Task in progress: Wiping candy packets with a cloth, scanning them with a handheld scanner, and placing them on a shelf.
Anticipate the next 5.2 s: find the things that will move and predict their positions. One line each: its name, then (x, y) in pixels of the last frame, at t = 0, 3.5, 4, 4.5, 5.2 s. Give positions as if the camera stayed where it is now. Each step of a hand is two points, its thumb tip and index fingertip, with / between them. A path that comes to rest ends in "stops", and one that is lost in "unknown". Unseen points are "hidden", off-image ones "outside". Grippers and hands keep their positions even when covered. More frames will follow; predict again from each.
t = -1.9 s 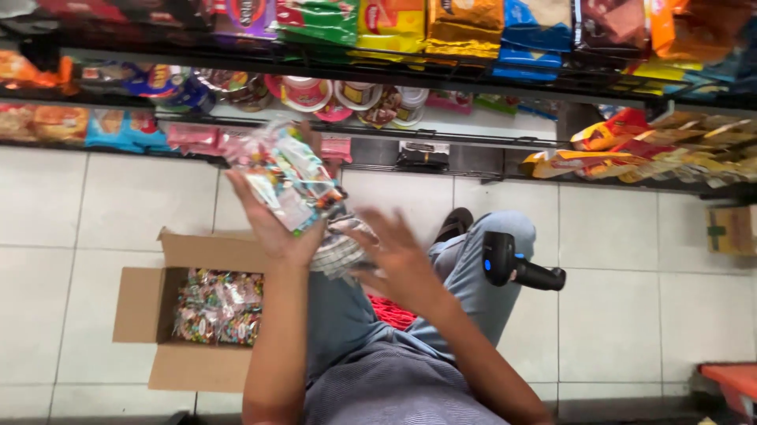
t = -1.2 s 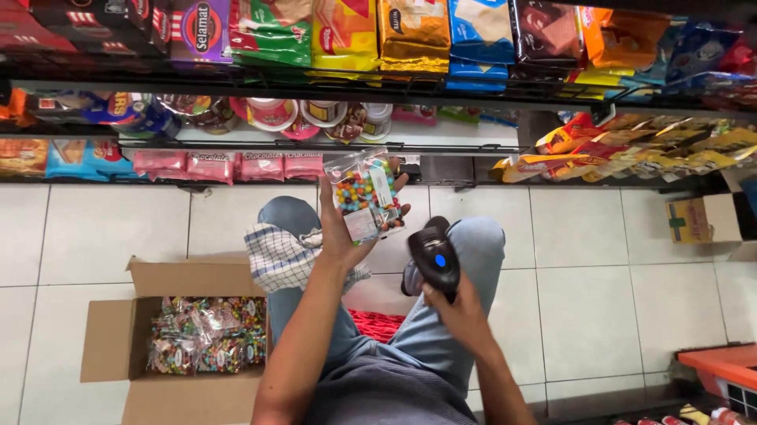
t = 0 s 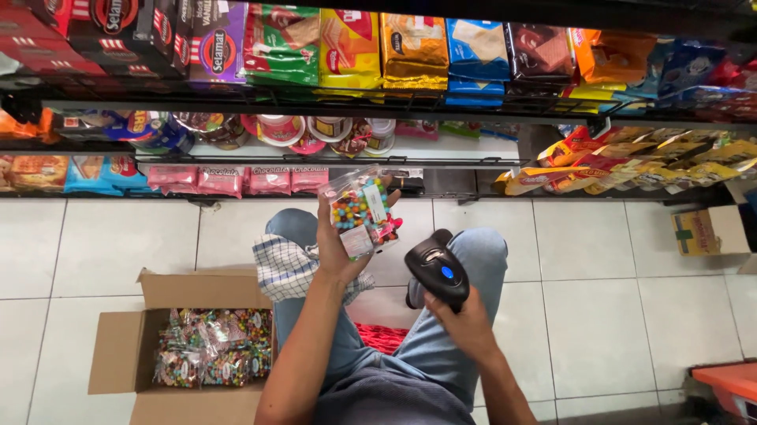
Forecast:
checkered cloth: (292, 267) (292, 267) (292, 267) (292, 267) (265, 293)
black handheld barcode scanner: (439, 272) hidden hidden (491, 272) (491, 272)

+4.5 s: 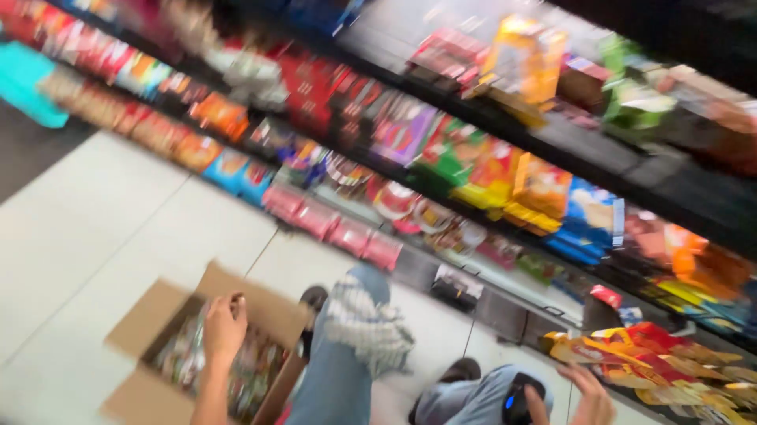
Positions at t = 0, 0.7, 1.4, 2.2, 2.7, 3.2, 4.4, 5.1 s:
clear packet of colorful candy: hidden (227, 379) (375, 282) (408, 296) (441, 309) (444, 325) (429, 291) (414, 284)
checkered cloth: (367, 325) (361, 324) (393, 364) (430, 334) (442, 327) (465, 329) (437, 344) (434, 336)
left hand: (241, 301)/(238, 293) (254, 374)/(236, 372) (212, 314)/(223, 309) (423, 281)/(450, 271) (426, 288)/(453, 280) (424, 291)/(456, 288) (402, 266)/(435, 261) (383, 258)/(425, 261)

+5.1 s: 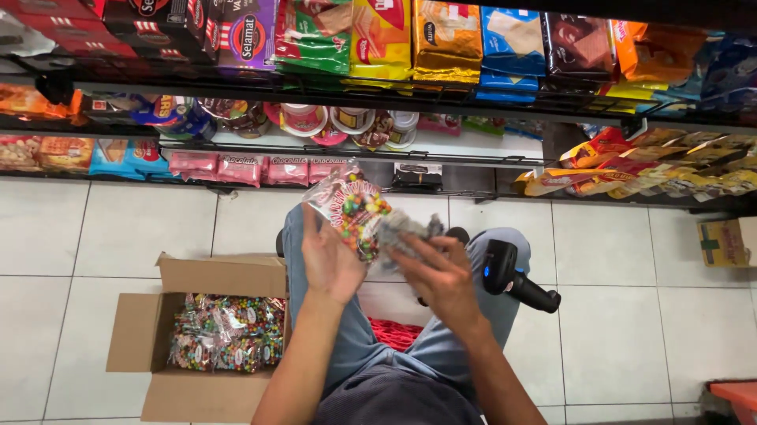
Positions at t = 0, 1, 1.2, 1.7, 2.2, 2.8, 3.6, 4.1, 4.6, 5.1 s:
clear packet of colorful candy: (352, 213) (370, 218) (370, 213) (385, 233) (349, 214) (350, 216) (380, 240) (374, 234) (368, 229) (362, 223)
checkered cloth: (406, 236) (412, 280) (419, 257) (391, 219) (397, 234) (396, 242) (385, 238) (385, 242) (380, 235) (385, 270)
left hand: (304, 203)/(355, 180) (365, 212)/(371, 186) (366, 210)/(363, 194) (354, 215)/(393, 206) (314, 201)/(359, 176) (313, 206)/(362, 180) (361, 227)/(393, 213) (369, 235)/(391, 216) (369, 230)/(390, 216) (316, 213)/(361, 190)
right hand: (406, 272)/(393, 249) (422, 234)/(419, 218) (405, 252)/(415, 222) (389, 240)/(393, 194) (398, 269)/(384, 240) (397, 278)/(384, 248) (378, 248)/(379, 210) (379, 239)/(378, 203) (376, 250)/(368, 216) (393, 292)/(377, 269)

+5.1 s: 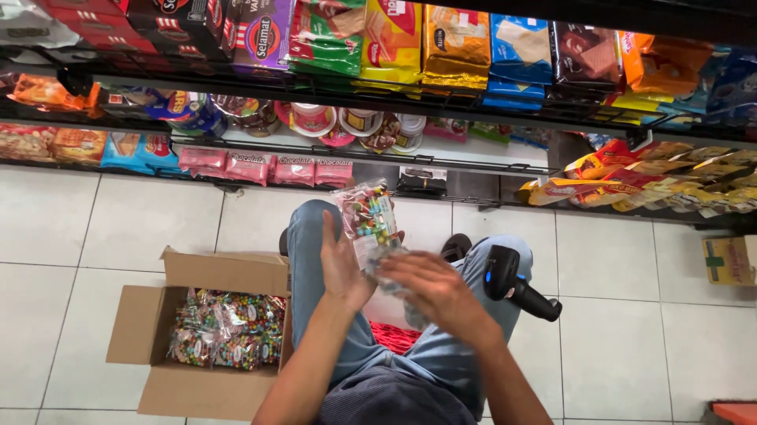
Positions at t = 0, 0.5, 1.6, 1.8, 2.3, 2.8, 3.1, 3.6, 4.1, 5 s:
clear packet of colorful candy: (368, 224) (387, 211) (196, 232) (227, 225) (329, 210) (356, 218) (355, 218) (354, 218) (353, 217) (347, 208)
checkered cloth: (390, 269) (424, 248) (336, 255) (336, 266) stops
black handheld barcode scanner: (511, 280) (511, 280) (511, 280) (511, 280) (502, 272) (431, 282) (431, 280) (428, 282) (425, 282) (496, 279)
left hand: (323, 213)/(368, 193) (349, 233)/(384, 222) (136, 245)/(156, 195) (160, 241)/(191, 187) (276, 201)/(335, 174) (310, 205)/(355, 181) (310, 205)/(354, 181) (311, 204)/(356, 181) (311, 203)/(349, 178) (317, 197)/(350, 174)
right hand: (396, 294)/(382, 270) (365, 273)/(351, 240) (289, 296)/(272, 261) (320, 316)/(309, 267) (488, 305)/(513, 267) (425, 307)/(422, 307) (423, 307)/(421, 301) (421, 308)/(418, 305) (420, 307)/(416, 307) (496, 306)/(512, 265)

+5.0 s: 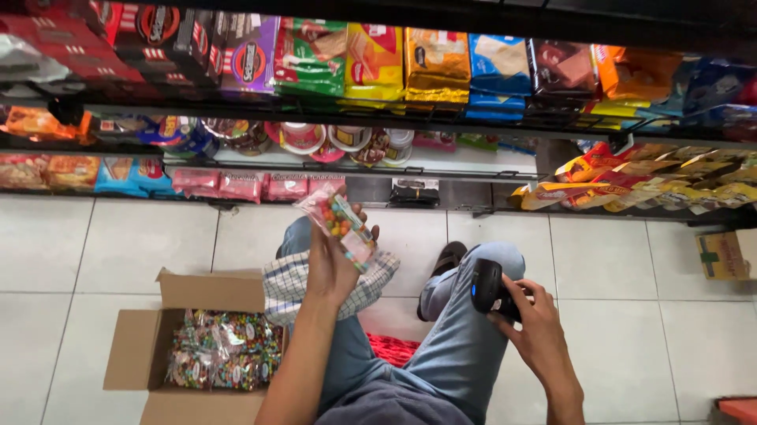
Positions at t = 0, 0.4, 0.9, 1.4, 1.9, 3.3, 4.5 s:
clear packet of colorful candy: (339, 227) (411, 196) (701, 21) hidden hidden hidden hidden
left hand: (310, 217)/(341, 193) (402, 184)/(381, 158) outside unknown
right hand: (494, 317)/(508, 276) (516, 275)/(541, 216) (715, 57)/outside unknown

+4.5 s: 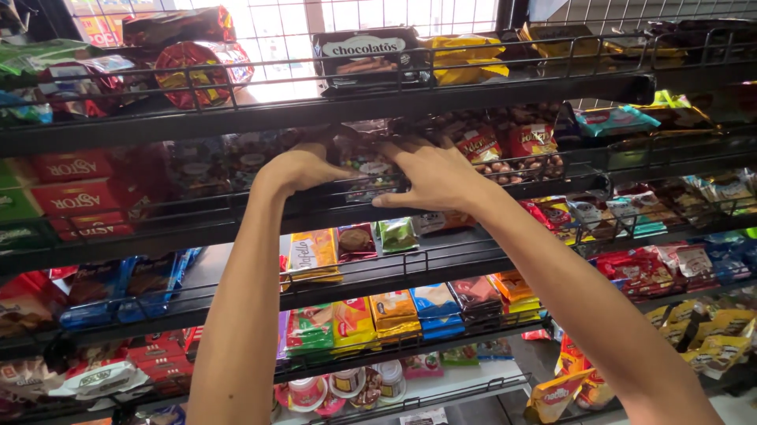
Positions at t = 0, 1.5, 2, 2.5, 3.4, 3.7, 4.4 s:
left hand: (358, 179)/(328, 170) (337, 166)/(317, 156) outside outside outside outside outside
right hand: (376, 203)/(377, 144) (385, 201)/(383, 156) outside outside outside outside outside

